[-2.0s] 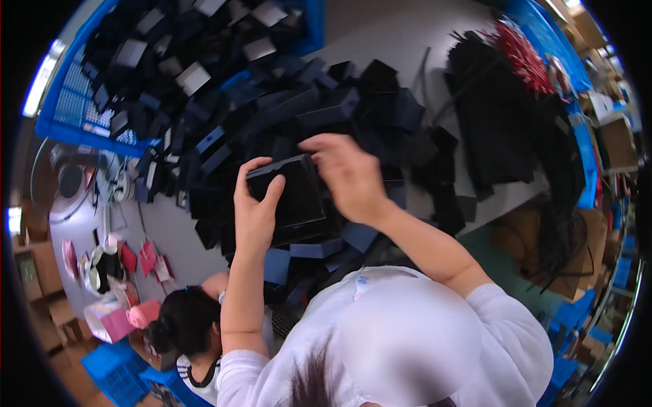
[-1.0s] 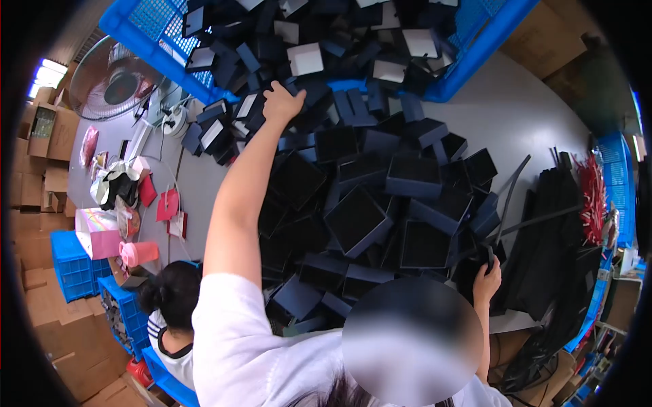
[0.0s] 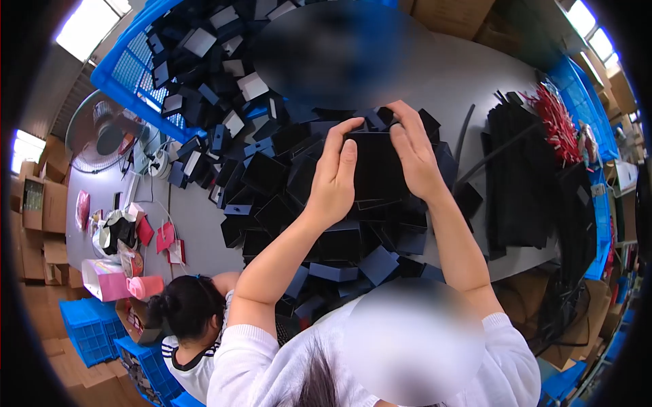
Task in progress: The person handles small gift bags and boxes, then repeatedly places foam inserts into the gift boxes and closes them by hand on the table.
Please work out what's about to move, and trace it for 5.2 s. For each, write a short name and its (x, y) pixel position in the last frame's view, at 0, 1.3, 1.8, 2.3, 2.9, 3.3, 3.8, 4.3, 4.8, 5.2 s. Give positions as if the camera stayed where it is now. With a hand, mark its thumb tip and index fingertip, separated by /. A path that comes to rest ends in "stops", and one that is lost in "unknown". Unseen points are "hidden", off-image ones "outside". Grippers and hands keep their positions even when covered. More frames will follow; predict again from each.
black foam insert: (376, 169) (372, 146) hidden hidden hidden hidden hidden hidden hidden hidden
navy gift box tray: hidden (270, 77) (376, 176) (411, 198) (393, 151) (393, 151) hidden hidden hidden hidden
black foam insert: hidden (474, 210) (423, 183) (413, 199) (393, 149) (393, 149) hidden hidden hidden hidden
long black foam strips: (467, 173) (467, 173) (467, 173) (467, 173) (475, 157) (518, 129) (605, 309) (586, 366) (595, 320) (561, 286)
left hand: (356, 140)/(361, 121) (289, 87)/(279, 85) (381, 210)/(390, 147) (415, 230)/(435, 163) (313, 175)/(297, 143) (322, 192)/(323, 170) (454, 265)/(467, 256) (532, 324)/(535, 321) (549, 316)/(550, 314) (546, 314)/(545, 311)
right hand: (391, 129)/(389, 106) (462, 211)/(482, 203) (408, 211)/(425, 172) (431, 182)/(442, 150) (457, 174)/(468, 172) (514, 139)/(517, 137) (585, 338)/(585, 333) (582, 371)/(581, 370) (591, 326)/(593, 327) (555, 294)/(558, 292)

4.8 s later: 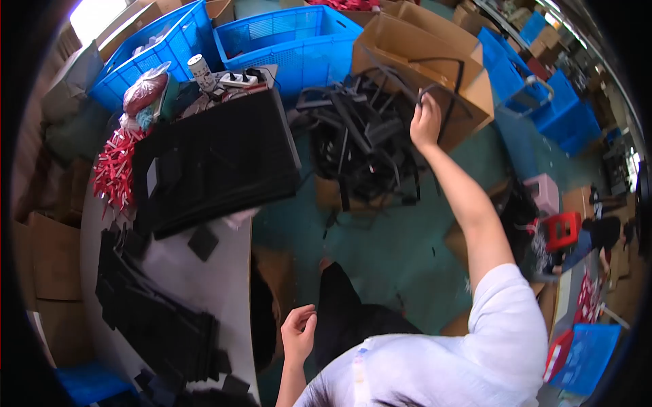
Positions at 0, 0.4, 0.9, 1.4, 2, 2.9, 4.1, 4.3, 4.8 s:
long black foam strips: (410, 86) (348, 126) hidden hidden hidden hidden hidden hidden hidden
left hand: (317, 316)/(316, 308) (344, 254)/(341, 250) (403, 228)/(396, 229) (405, 282)/(393, 284) outside outside unknown
right hand: (419, 104)/(423, 93) (356, 149)/(355, 139) (356, 161)/(356, 153) (370, 133)/(364, 128) (283, 399)/outside outside unknown

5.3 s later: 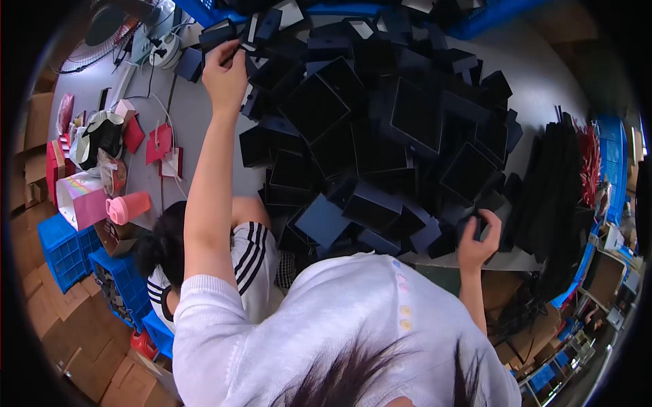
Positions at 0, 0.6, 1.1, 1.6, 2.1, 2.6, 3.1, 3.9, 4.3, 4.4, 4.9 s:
navy gift box tray: (219, 39) (414, 225) (480, 237) (473, 214) (444, 169) stops
black foam insert: (479, 226) (431, 241) (514, 265) (504, 238) (496, 193) hidden hidden hidden hidden hidden hidden
navy gift box tray: (189, 64) (189, 64) (189, 64) (189, 64) (189, 64) (190, 63) (237, 25) (497, 216) (469, 206) (460, 205) (360, 131)
black foam insert: hidden (495, 204) (495, 204) (495, 204) (493, 201) (494, 201) (517, 187) (483, 218) (458, 210) (449, 209) (344, 120)
left hand: (243, 52)/(239, 43) (413, 264)/(443, 174) (483, 285)/(523, 205) (484, 268)/(508, 185) (489, 145)/(504, 105) (210, 63)/(190, 71) (230, 39)/(219, 9) (547, 258)/(563, 217) (541, 246)/(551, 214) (536, 244)/(546, 219) (513, 232)/(495, 101)
right hand: (472, 218)/(485, 208) (476, 237)/(483, 224) (492, 341)/(519, 280) (497, 351)/(508, 301) (493, 206)/(516, 206) (492, 200)/(504, 193) (558, 199)/(554, 186) (575, 272)/(587, 235) (558, 254)/(557, 237) (552, 248)/(552, 230) (511, 232)/(521, 233)

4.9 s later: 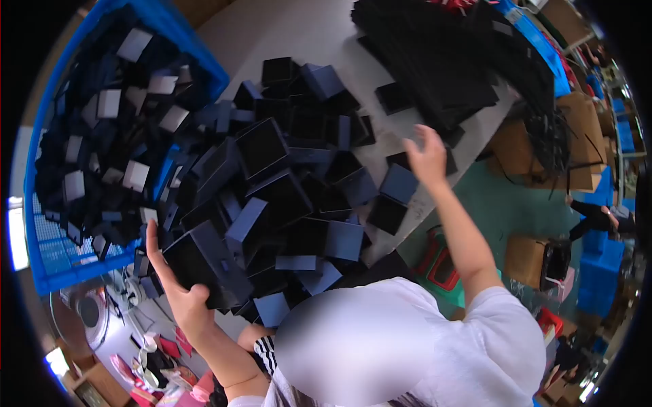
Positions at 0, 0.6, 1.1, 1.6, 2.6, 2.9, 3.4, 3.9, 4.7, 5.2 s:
navy gift box tray: (207, 267) (245, 251) hidden hidden hidden hidden hidden hidden hidden hidden
black foam insert: (196, 272) (247, 259) hidden hidden hidden hidden hidden hidden hidden hidden
navy gift box tray: hidden (131, 273) (135, 268) (139, 261) (246, 239) (363, 236) (522, 327) (528, 319) (525, 312) (532, 301)
black foam insert: (446, 163) (437, 163) (387, 147) (260, 189) (237, 277) (447, 267) (556, 291) (557, 302) (557, 316) (568, 290)
left hand: (216, 285)/(161, 223) (130, 281)/(126, 280) (169, 265)/(153, 259) (138, 265)/(119, 255) (210, 234)/(218, 206) (353, 229)/(353, 204) (524, 316)/(540, 305) (537, 304)/(545, 296) (535, 306)/(543, 299) (542, 291)/(552, 283)
right hand: (410, 147)/(422, 132) (441, 146)/(442, 129) (399, 139)/(400, 127) (282, 147)/(281, 130) (271, 252)/(260, 222) (446, 251)/(478, 222) (551, 299)/(567, 293) (566, 332)/(576, 301) (550, 286)/(543, 276) (559, 290)/(561, 278)

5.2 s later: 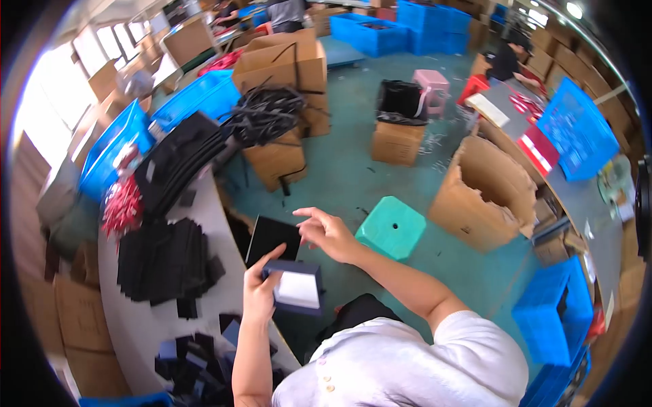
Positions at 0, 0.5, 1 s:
navy gift box tray: (294, 287) (254, 288) (258, 274)
black foam insert: (273, 241) (279, 222) (259, 273)
left hand: (285, 273)/(286, 247) (242, 278)/(235, 253) (229, 264)/(231, 245)
right hand: (305, 224)/(299, 213) (305, 209)/(300, 188) (261, 249)/(247, 235)

